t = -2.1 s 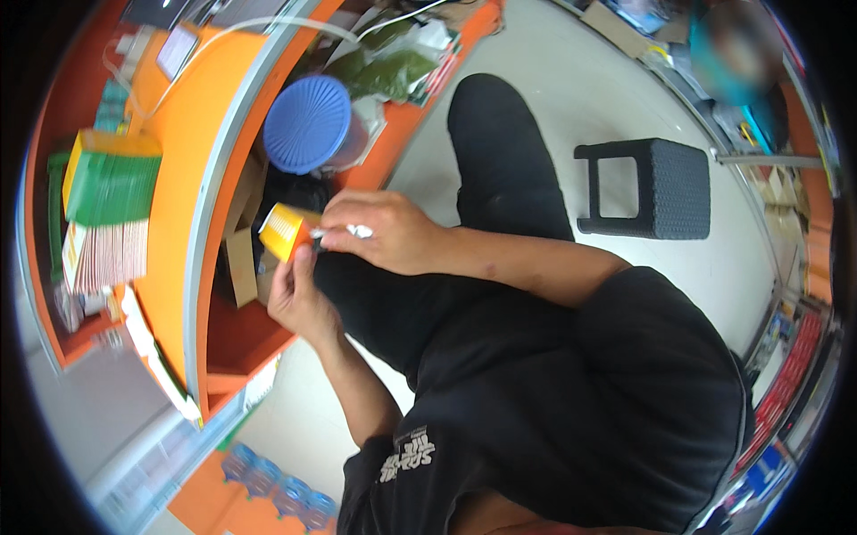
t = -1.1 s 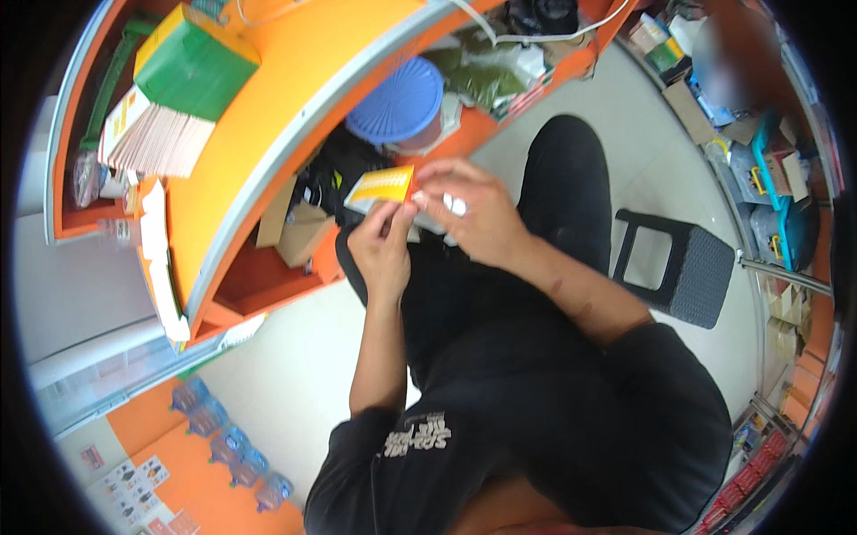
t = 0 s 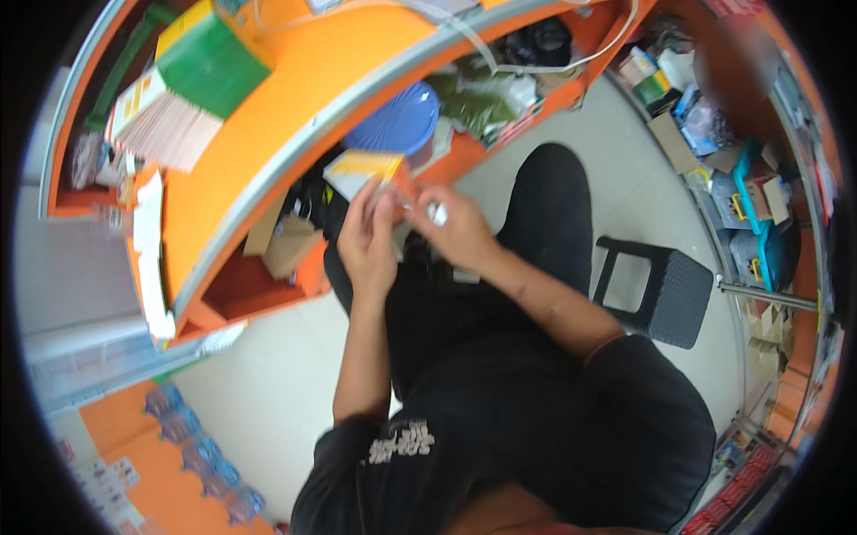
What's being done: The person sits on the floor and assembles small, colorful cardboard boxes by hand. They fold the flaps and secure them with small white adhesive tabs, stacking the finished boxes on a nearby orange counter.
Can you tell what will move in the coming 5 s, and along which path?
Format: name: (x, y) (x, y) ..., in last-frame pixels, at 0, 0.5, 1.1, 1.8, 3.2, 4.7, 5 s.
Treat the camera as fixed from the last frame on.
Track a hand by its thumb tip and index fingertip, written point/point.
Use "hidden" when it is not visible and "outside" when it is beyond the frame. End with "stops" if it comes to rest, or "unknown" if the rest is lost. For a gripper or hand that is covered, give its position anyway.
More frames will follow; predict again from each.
colorful cardboard food box: (368, 174) (400, 188) (398, 188) (395, 212) (373, 266) (366, 247) (362, 236)
small crumpled white glue tube: (437, 213) (452, 199) (472, 182) (452, 222) hidden (443, 224) (435, 232)
left hand: (392, 204)/(388, 189) (443, 231)/(432, 203) (419, 213)/(418, 207) (421, 221)/(419, 207) (433, 250)/(415, 223) (398, 233)/(392, 215) (392, 230)/(389, 218)
right hand: (413, 214)/(425, 206) (444, 178)/(445, 192) (441, 187)/(446, 184) (429, 222)/(426, 212) (426, 237)/(421, 202) (420, 228)/(419, 216) (411, 234)/(411, 224)

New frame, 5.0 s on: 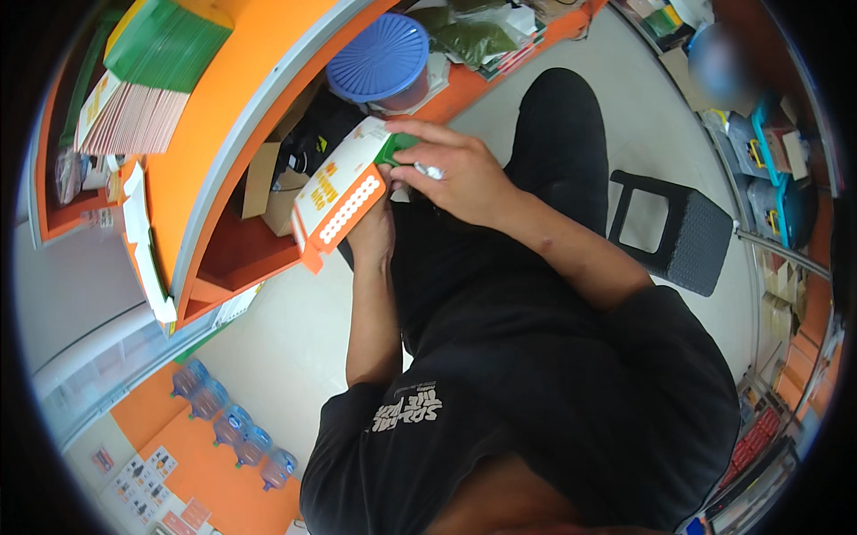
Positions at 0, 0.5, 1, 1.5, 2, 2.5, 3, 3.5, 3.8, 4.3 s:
colorful cardboard food box: (348, 183) (337, 188) (325, 185) (373, 144) (363, 165) (354, 158) (349, 161) (382, 197) (368, 197) (381, 217)
small crumpled white glue tube: (427, 170) (414, 180) (416, 176) (416, 171) (416, 166) (416, 162) (413, 153) (409, 153) (408, 163) (389, 151)
left hand: (382, 173)/(377, 160) (375, 181)/(361, 157) (359, 178)/(354, 162) (411, 184)/(409, 181) (314, 168)/(343, 156) (367, 165)/(369, 153) (358, 164)/(354, 145) (356, 166)/(360, 154) (364, 168)/(360, 154) (413, 230)/(402, 212)
right hand: (400, 175)/(400, 164) (390, 182)/(393, 176) (392, 178)/(391, 172) (386, 185)/(391, 154) (400, 189)/(392, 167) (397, 163)/(395, 152) (389, 159)/(385, 151) (384, 171)/(378, 159) (379, 181)/(382, 169) (375, 164)/(374, 158)

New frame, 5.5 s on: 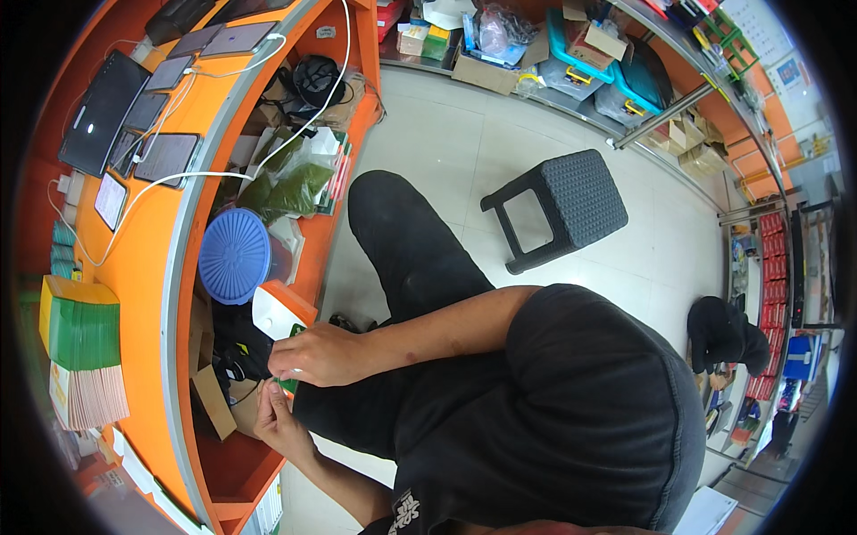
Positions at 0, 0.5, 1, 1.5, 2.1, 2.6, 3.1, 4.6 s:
colorful cardboard food box: (284, 325) (321, 360) (326, 365) (332, 382) (337, 378) (313, 356) (255, 397) (69, 332)
small crumpled white glue tube: (293, 372) (309, 368) (300, 353) (300, 309) (298, 300) (333, 292) (297, 369) hidden
left hand: (269, 384)/(276, 376) (297, 392)/(303, 396) (279, 376)/(288, 368) (253, 363)/(271, 355) (240, 345)/(263, 330) (243, 381)/(268, 367) (159, 424)/(193, 373) (72, 337)/(69, 321)
right hand: (287, 381)/(285, 373) (314, 396)/(304, 385) (287, 366)/(283, 363) (275, 329)/(298, 328) (265, 311)/(286, 314) (302, 270)/(295, 298) (324, 411)/(249, 374) (60, 345)/(53, 300)

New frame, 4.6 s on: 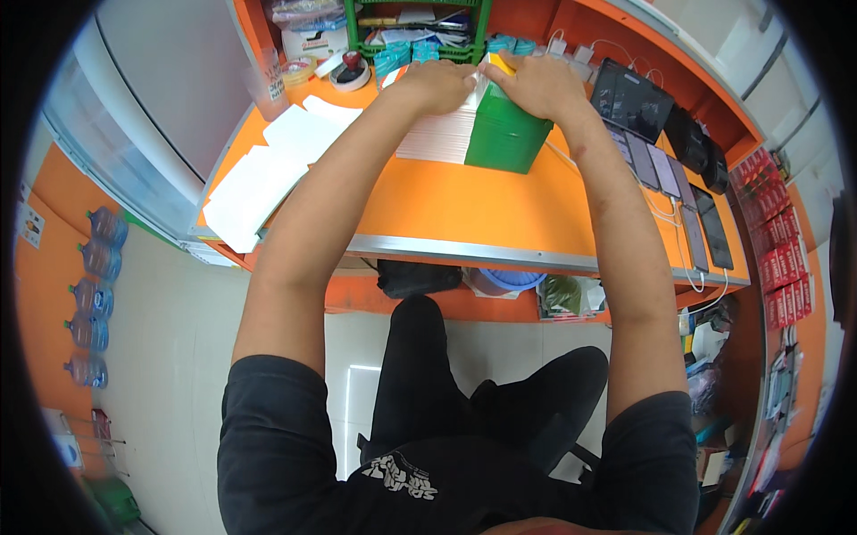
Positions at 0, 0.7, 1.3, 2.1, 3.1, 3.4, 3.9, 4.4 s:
colorful cardboard food box: (279, 163) (275, 163) (271, 169) (260, 178) (381, 389) (452, 374) (489, 372) (495, 377)
small crumpled white glue tube: hidden hidden hidden (273, 177) (447, 355) (506, 386) (532, 383) (536, 385)
left hand: (472, 82)/(474, 72) (278, 210)/(264, 200) (254, 194)/(255, 191) (253, 199)/(244, 205) (330, 334)/(321, 316) (454, 357)/(449, 342) (498, 359)/(503, 351) (503, 358)/(505, 354)
right hand: (483, 72)/(508, 60) (481, 67)/(502, 54) (279, 173)/(269, 164) (273, 200)/(272, 193) (397, 349)/(397, 333) (485, 370)/(489, 367) (511, 369)/(518, 363) (512, 372)/(523, 366)

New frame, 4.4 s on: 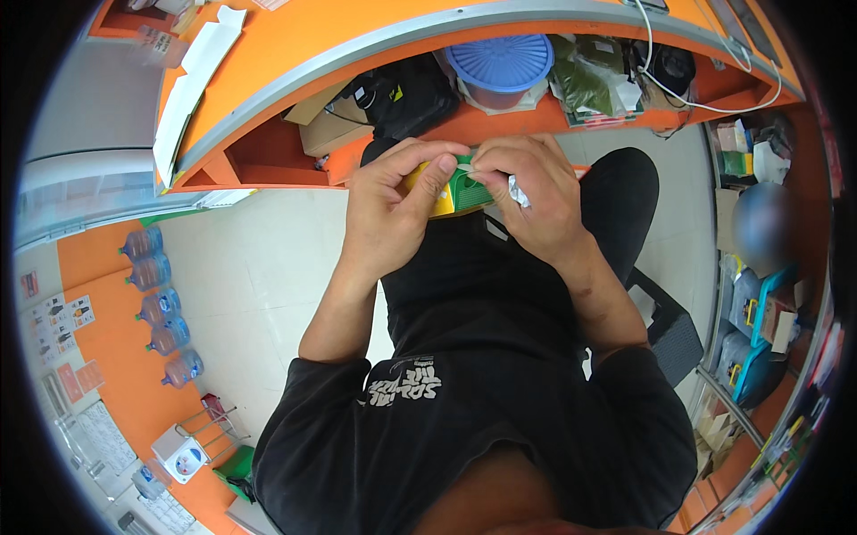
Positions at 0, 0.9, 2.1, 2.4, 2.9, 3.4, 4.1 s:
colorful cardboard food box: (455, 190) (452, 198) (455, 230) (474, 228) (464, 121) (457, 141) (460, 156)
small crumpled white glue tube: (517, 191) (524, 204) (511, 192) (551, 177) (508, 188) (528, 182) (545, 181)
left hand: (451, 160)/(462, 155) (446, 168)/(447, 159) (464, 199)/(467, 193) (417, 243)/(424, 230) (447, 145)/(451, 140) (478, 164)/(477, 146) (492, 173)/(489, 155)
right hand: (476, 178)/(481, 164) (494, 182)/(494, 172) (470, 208)/(474, 187) (523, 195)/(515, 175) (468, 199)/(483, 165) (491, 164)/(495, 150) (509, 169)/(502, 159)

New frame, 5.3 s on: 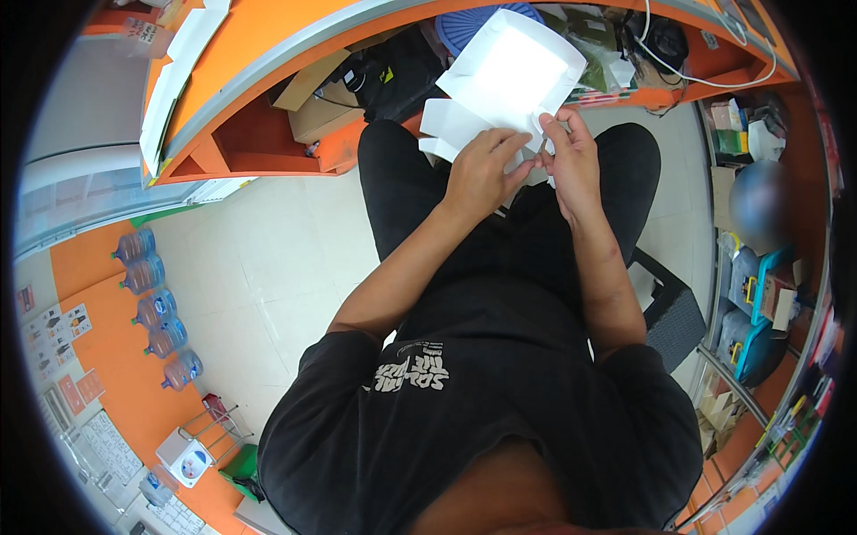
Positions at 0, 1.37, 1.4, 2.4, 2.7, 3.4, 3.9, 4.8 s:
colorful cardboard food box: (502, 96) (479, 144) (476, 143) (425, 155) (425, 136) (411, 163) (407, 168) (450, 113)
small crumpled white glue tube: (548, 146) (559, 149) (556, 151) (533, 152) (526, 152) (532, 142) (535, 149) (493, 164)
left hand: (529, 162)/(527, 140) (515, 130)/(516, 117) (513, 129)/(515, 116) (485, 142)/(475, 127) (464, 123)/(453, 112) (460, 171)/(454, 149) (465, 169)/(460, 148) (493, 177)/(494, 168)
right hand: (543, 115)/(539, 116) (528, 139)/(526, 126) (527, 142)/(524, 127) (483, 175)/(489, 127) (494, 149)/(505, 125) (494, 138)/(493, 126) (499, 145)/(490, 133) (463, 161)/(474, 128)

